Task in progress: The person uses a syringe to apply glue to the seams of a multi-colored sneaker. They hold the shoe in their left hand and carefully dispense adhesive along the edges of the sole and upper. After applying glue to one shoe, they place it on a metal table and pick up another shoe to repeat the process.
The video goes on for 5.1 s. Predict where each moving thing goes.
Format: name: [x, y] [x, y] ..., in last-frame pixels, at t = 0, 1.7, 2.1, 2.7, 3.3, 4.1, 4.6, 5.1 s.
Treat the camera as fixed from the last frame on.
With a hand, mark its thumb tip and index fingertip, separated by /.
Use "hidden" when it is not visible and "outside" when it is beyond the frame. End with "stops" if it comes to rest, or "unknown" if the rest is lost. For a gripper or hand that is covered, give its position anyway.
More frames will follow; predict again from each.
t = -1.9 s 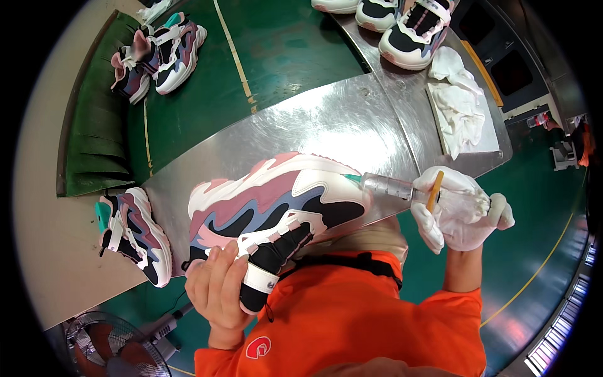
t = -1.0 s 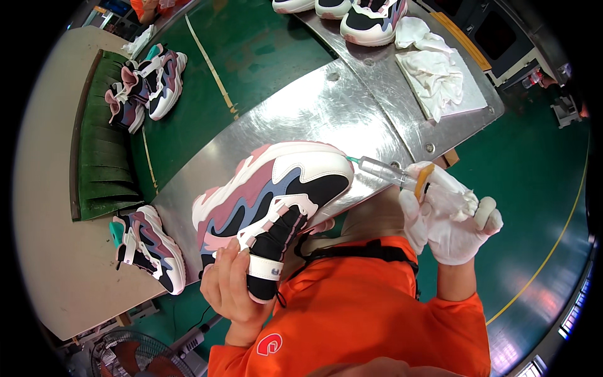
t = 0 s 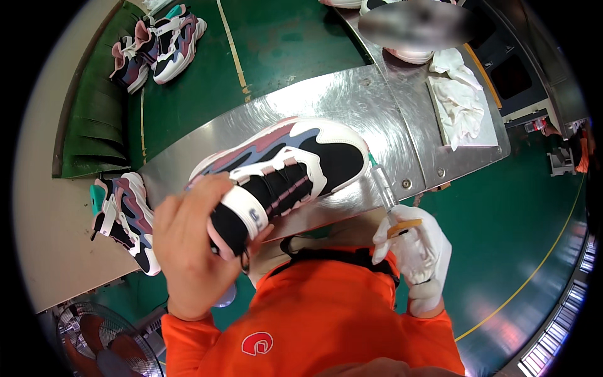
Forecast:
glue syringe with green tip: [387, 193] [356, 24] [442, 133] [425, 99] [341, 55] [262, 77] [289, 108] [316, 137]
multi-colored sneaker: [278, 177] [227, 161] [160, 237] [241, 185] [236, 173] [235, 163] [249, 164] [247, 172]
left hand: [251, 225]/[226, 183] [303, 142]/[310, 118] [126, 204]/[119, 129] [223, 99]/[225, 43] [218, 86]/[228, 36] [152, 97]/[176, 71] [158, 105]/[185, 86] [154, 103]/[179, 91]
right hand: [402, 309]/[390, 209] [333, 70]/[345, 33] [411, 168]/[434, 107] [574, 262]/[453, 100] [546, 101]/[394, 53] [407, 79]/[281, 84] [405, 120]/[310, 113] [422, 164]/[338, 139]

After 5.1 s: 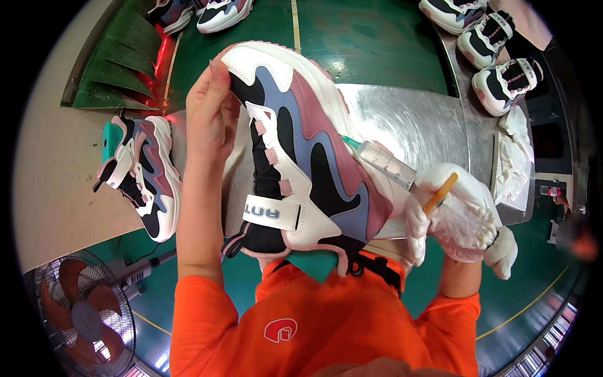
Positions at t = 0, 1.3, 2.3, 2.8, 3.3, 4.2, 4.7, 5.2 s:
glue syringe with green tip: [396, 170] [421, 204] [419, 192] [408, 191] [412, 189] [417, 195] [421, 206] [415, 218]
multi-colored sneaker: [301, 165] [286, 163] [262, 141] [266, 164] [272, 169] [290, 179] [306, 181] [325, 191]
left hand: [217, 58]/[246, 52] [206, 64]/[212, 89] [210, 94]/[210, 85] [204, 166]/[209, 159] [217, 197]/[220, 184] [247, 240]/[258, 231] [282, 271]/[283, 252] [304, 280]/[303, 254]
right hand: [479, 243]/[407, 172] [490, 279]/[434, 210] [467, 287]/[429, 201] [444, 297]/[424, 212] [439, 294]/[433, 211] [432, 308]/[417, 205] [434, 315]/[414, 212] [438, 339]/[410, 222]

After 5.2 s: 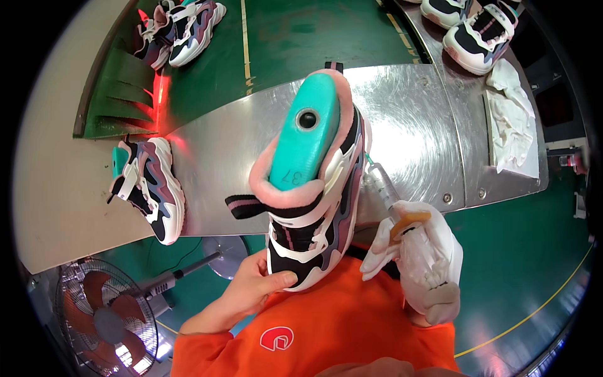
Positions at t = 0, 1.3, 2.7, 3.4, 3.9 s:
glue syringe with green tip: [388, 193] [486, 174] [409, 123] [432, 119] [475, 156]
multi-colored sneaker: [311, 184] [284, 168] [292, 137] [311, 123] [307, 69]
left hand: [295, 275]/[298, 251] [278, 218]/[253, 183] [249, 150]/[244, 129] [279, 121]/[274, 105] [278, 29]/[273, 28]
right hand: [427, 339]/[392, 201] [441, 243]/[482, 169] [368, 207]/[379, 123] [375, 188]/[374, 126] [432, 169]/[493, 131]

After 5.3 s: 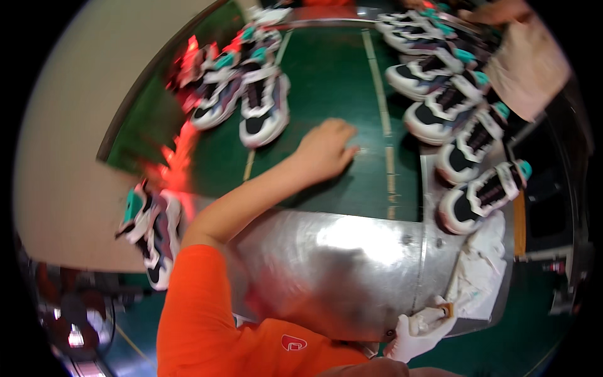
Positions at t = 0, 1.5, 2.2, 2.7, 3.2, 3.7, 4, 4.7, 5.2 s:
glue syringe with green tip: [435, 314] [317, 113] [442, 294] [439, 304] [452, 292] [439, 300] [467, 280] [265, 298] [245, 285]
multi-colored sneaker: [419, 38] [241, 105] [251, 101] [242, 109] [234, 116] [227, 123] stops
multi-colored sneaker: [429, 74] [429, 74] [429, 74] [392, 79] [270, 132] [277, 285] [269, 286] [233, 294] [229, 293]
left hand: [355, 151]/[352, 132] [261, 147]/[265, 129] [248, 136]/[225, 109] [381, 55]/[384, 67] [236, 141]/[250, 140] [309, 358]/[323, 342] [261, 293]/[281, 245] [220, 326]/[226, 317] [217, 327]/[226, 318]
right hand: [405, 314]/[451, 302] [292, 146]/[312, 108] [406, 294]/[449, 285] [391, 313]/[445, 299] [405, 299]/[454, 283] [396, 311]/[442, 287] [434, 299]/[472, 271] outside/[277, 299] [311, 365]/[256, 281]

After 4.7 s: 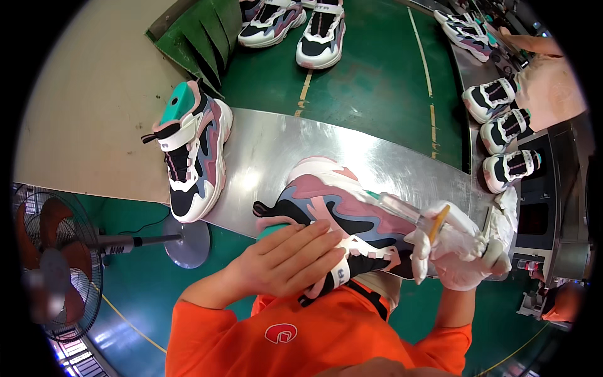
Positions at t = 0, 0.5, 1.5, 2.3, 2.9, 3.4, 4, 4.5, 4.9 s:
glue syringe with green tip: [413, 213] [380, 202] [399, 206] [435, 227] [452, 239] [453, 254] [454, 269] [449, 276] [426, 264]
multi-colored sneaker: [334, 221] [328, 220] [338, 219] [346, 222] [353, 225] [358, 232] [359, 233] [364, 230] [385, 221]
left hand: [324, 263]/[335, 249] [324, 265]/[340, 250] [333, 281]/[335, 252] [322, 256]/[332, 249] [318, 247]/[331, 241] [314, 250]/[327, 241] [325, 267]/[327, 256] [331, 262]/[338, 244] [345, 244]/[368, 206]
right hand: [515, 276]/[423, 213] [496, 252]/[399, 196] [510, 243]/[411, 208] [528, 286]/[448, 225] [530, 283]/[460, 241] [513, 307]/[463, 255] [488, 324]/[454, 274] [453, 352]/[441, 279] [399, 350]/[418, 283]

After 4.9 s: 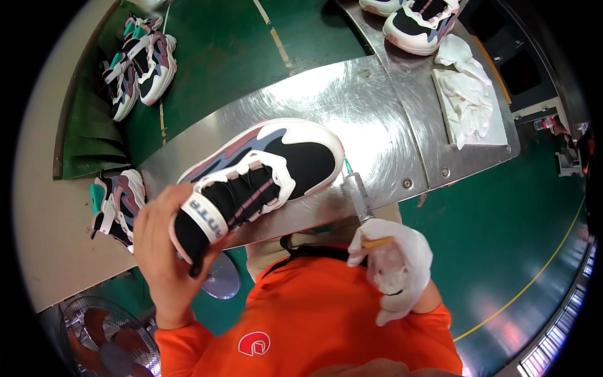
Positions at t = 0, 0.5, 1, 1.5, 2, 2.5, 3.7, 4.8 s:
glue syringe with green tip: [361, 200] [364, 200] [389, 130] [442, 123] [453, 134] [422, 164] [136, 129] [235, 160]
multi-colored sneaker: [256, 184] [250, 174] [258, 202] [251, 159] [235, 170] [185, 236] [162, 196] [201, 192]
left hand: [219, 233]/[187, 194] [210, 224]/[180, 177] [223, 252]/[203, 240] [208, 226]/[190, 158] [314, 161]/[314, 137] [128, 176]/[145, 84] [103, 159]/[125, 109] [124, 147]/[142, 121]
right hand: [375, 326]/[362, 230] [362, 295]/[362, 238] [329, 233]/[367, 148] [369, 196]/[428, 129] [415, 169]/[454, 122] [545, 331]/[445, 158] [325, 369]/[149, 103] [341, 209]/[266, 155]

